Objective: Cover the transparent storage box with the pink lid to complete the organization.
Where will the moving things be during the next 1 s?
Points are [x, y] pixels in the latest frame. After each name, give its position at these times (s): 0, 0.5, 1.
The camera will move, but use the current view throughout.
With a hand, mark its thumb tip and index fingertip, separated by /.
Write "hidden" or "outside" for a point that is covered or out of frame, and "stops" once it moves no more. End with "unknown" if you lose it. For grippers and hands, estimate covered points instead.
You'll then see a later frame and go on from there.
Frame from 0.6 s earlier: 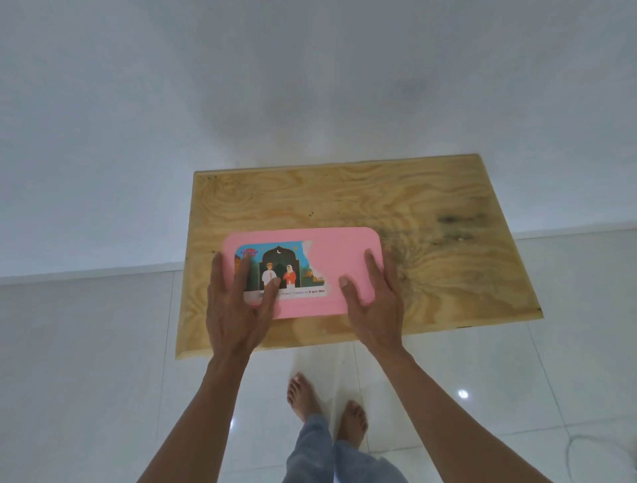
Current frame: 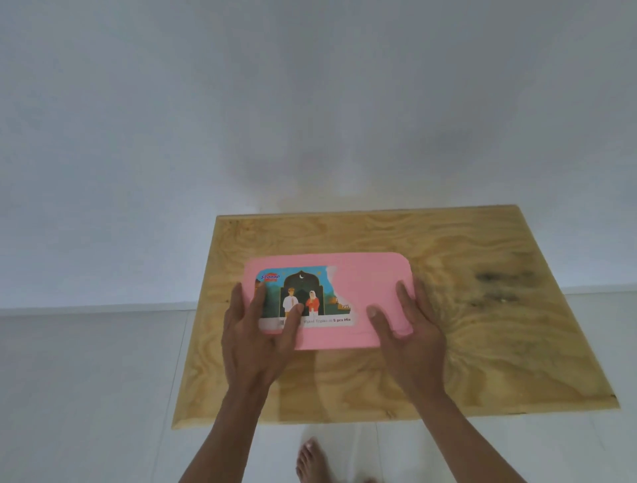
storage box with pink lid: [328, 301] [334, 225] [333, 220]
left hand: [297, 309]/[263, 288] [307, 225]/[278, 208] [298, 219]/[277, 199]
right hand: [373, 315]/[396, 288] [372, 231]/[391, 213] [376, 223]/[389, 201]

